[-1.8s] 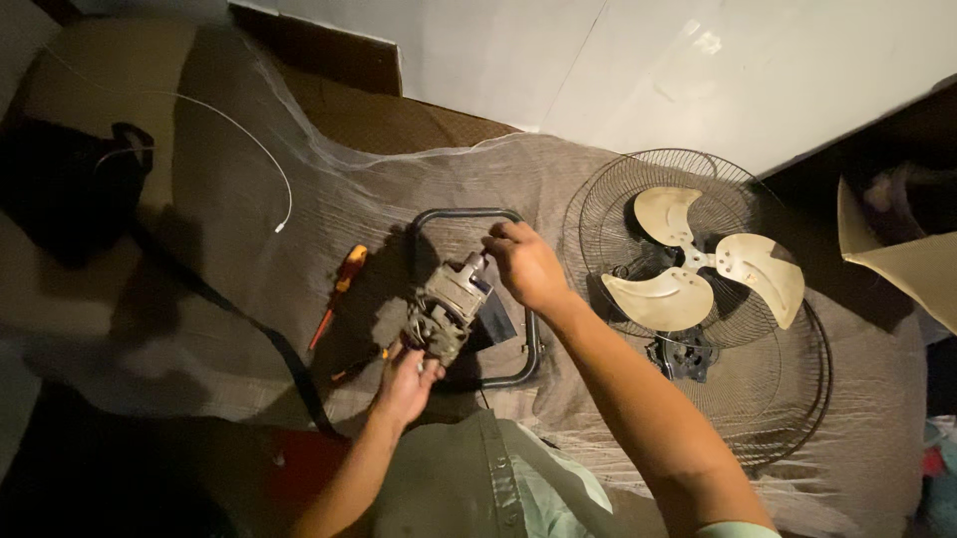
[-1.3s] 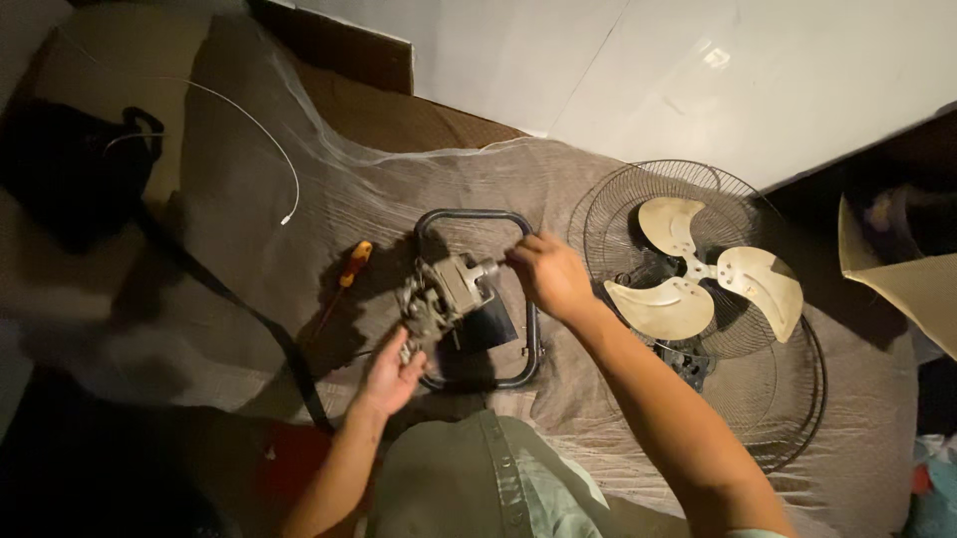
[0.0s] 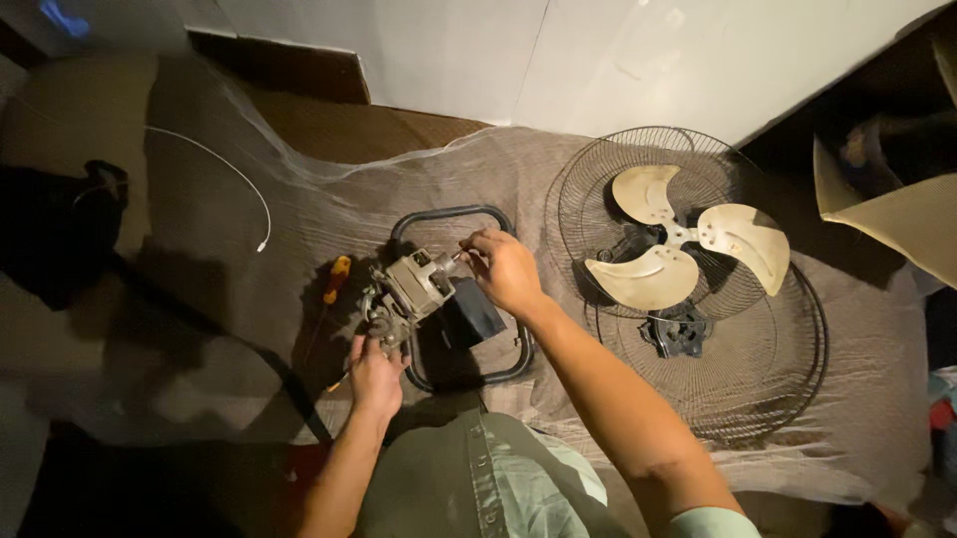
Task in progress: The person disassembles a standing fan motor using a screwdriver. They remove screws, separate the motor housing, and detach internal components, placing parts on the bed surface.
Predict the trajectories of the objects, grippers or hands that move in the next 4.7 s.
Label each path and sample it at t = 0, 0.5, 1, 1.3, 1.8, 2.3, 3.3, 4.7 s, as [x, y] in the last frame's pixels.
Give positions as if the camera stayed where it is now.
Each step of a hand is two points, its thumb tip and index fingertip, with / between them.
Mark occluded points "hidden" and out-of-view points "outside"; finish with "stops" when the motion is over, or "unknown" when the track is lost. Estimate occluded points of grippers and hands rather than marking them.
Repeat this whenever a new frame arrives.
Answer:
gray metal fan motor: [410, 291] [404, 273] [404, 271] [419, 269] [436, 284] [419, 262] [408, 273] [408, 273]
small white gear shaft: hidden hidden hidden hidden [342, 299] [498, 303] [571, 346] [597, 353]
left hand: [376, 336]/[374, 321] [343, 281]/[353, 280] [348, 289]/[361, 286] [350, 247]/[365, 257] [326, 293]/[321, 258] [500, 315]/[517, 281] [564, 369]/[561, 356] [595, 368]/[581, 352]
right hand: [463, 258]/[464, 249] [474, 292]/[479, 283] [479, 278]/[491, 273] [477, 310]/[482, 305] [501, 253]/[498, 248] [489, 354]/[484, 349] [585, 360]/[589, 321] [591, 376]/[604, 340]

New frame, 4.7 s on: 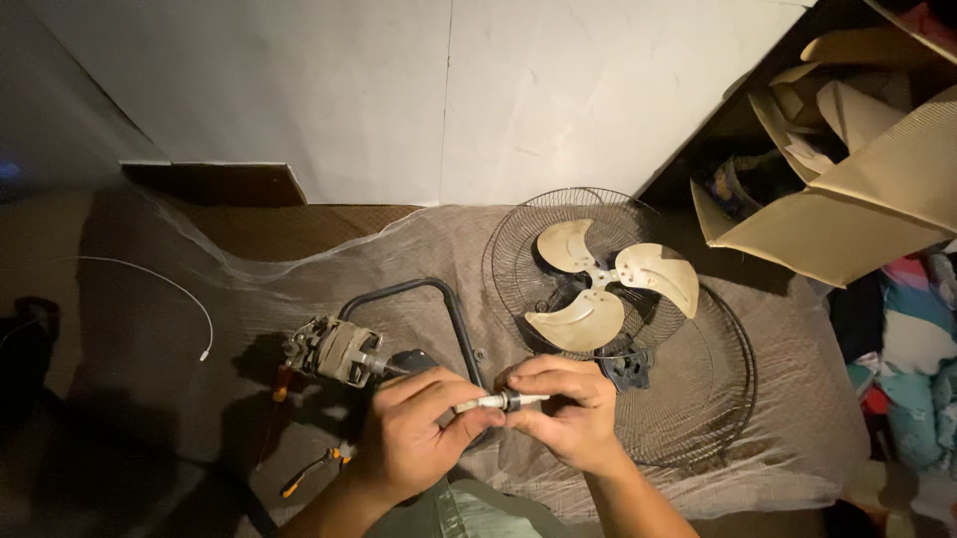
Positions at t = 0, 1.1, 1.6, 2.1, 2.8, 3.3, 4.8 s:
gray metal fan motor: [338, 351] [338, 351] [338, 351] [338, 351] [338, 351] [340, 339] [438, 356]
small white gear shaft: [504, 400] [525, 417] [536, 393] [520, 360] [498, 349] hidden [492, 337]
left hand: [498, 415]/[482, 401] [511, 448]/[523, 435] [493, 402]/[511, 384] [500, 381]/[499, 355] [492, 414]/[499, 401] [297, 348]/[293, 333] [410, 396]/[410, 381]
right hand: [507, 424]/[516, 388] [531, 435]/[543, 397] [523, 410]/[544, 380] [526, 377]/[525, 348] [501, 344]/[502, 327] [427, 345]/[419, 336] [524, 326]/[516, 339]

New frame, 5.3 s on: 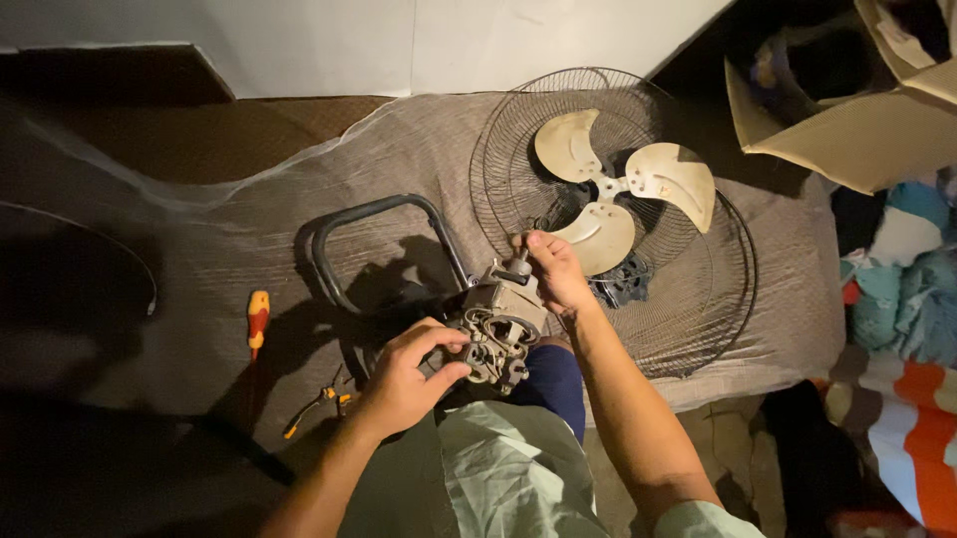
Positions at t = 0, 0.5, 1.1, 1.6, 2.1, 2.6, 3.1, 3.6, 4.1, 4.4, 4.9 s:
gray metal fan motor: [501, 321] [513, 317] [481, 327] [361, 334] [341, 343] [335, 334] [339, 356] [343, 316] [349, 344] [330, 334] [318, 305]
orange and red screwdriver: [256, 341] [256, 341] [256, 341] [256, 341] [256, 341] [269, 343] [225, 339] [296, 410] [391, 463] [411, 439] [442, 435]
left hand: [464, 368]/[461, 340] [476, 367]/[469, 337] [430, 354]/[430, 328] [298, 306]/[306, 295] [286, 306]/[288, 300] [296, 359]/[283, 338] [230, 336]/[221, 323] [345, 410]/[317, 398] [403, 462]/[373, 456] [420, 442]/[399, 436] [442, 455]/[443, 443]
right hand: [532, 238]/[516, 246] [525, 222]/[526, 242] [527, 245]/[516, 247] [443, 303]/[460, 310] [423, 285]/[423, 287] [430, 301]/[424, 297] [423, 307]/[421, 306] [429, 295]/[419, 292] [394, 292]/[380, 275] [400, 297]/[385, 287] [376, 310]/[376, 306]

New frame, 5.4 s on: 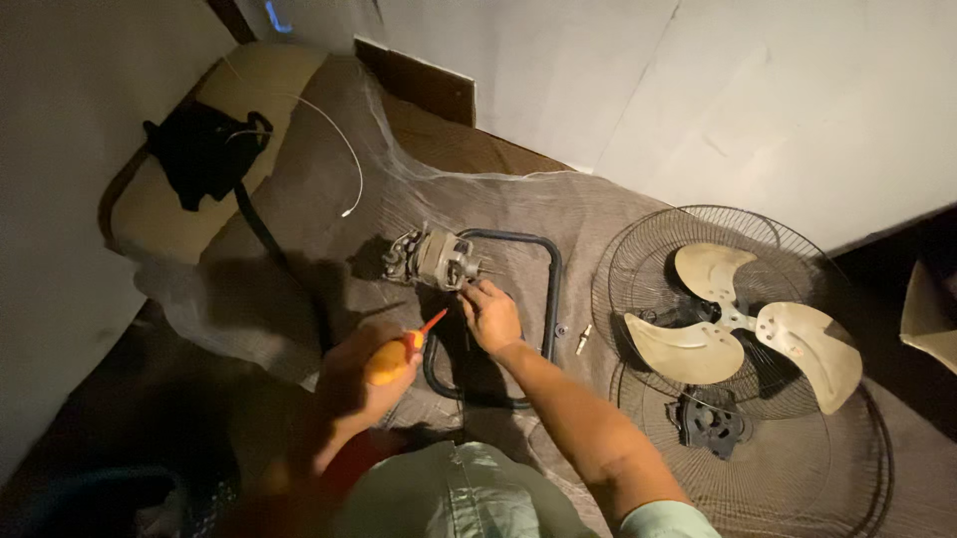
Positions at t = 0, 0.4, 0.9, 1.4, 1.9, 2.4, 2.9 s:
gray metal fan motor: [432, 259] [441, 260] [450, 266] [435, 263] [456, 289] [450, 284] [434, 271]
orange and red screwdriver: [411, 342] [384, 303] [413, 276] [380, 257] [321, 323] [308, 301] [380, 294]
left hand: [414, 356]/[405, 339] [394, 312]/[382, 299] [426, 284]/[419, 249] [413, 257]/[409, 240] [376, 298]/[379, 251] [370, 320]/[363, 257] [392, 310]/[365, 266]
right hand: [464, 300]/[461, 288] [469, 292]/[485, 281] [461, 297]/[478, 292] [466, 297]/[472, 291] [477, 311]/[483, 302] [480, 307]/[481, 302] [488, 296]/[486, 274]

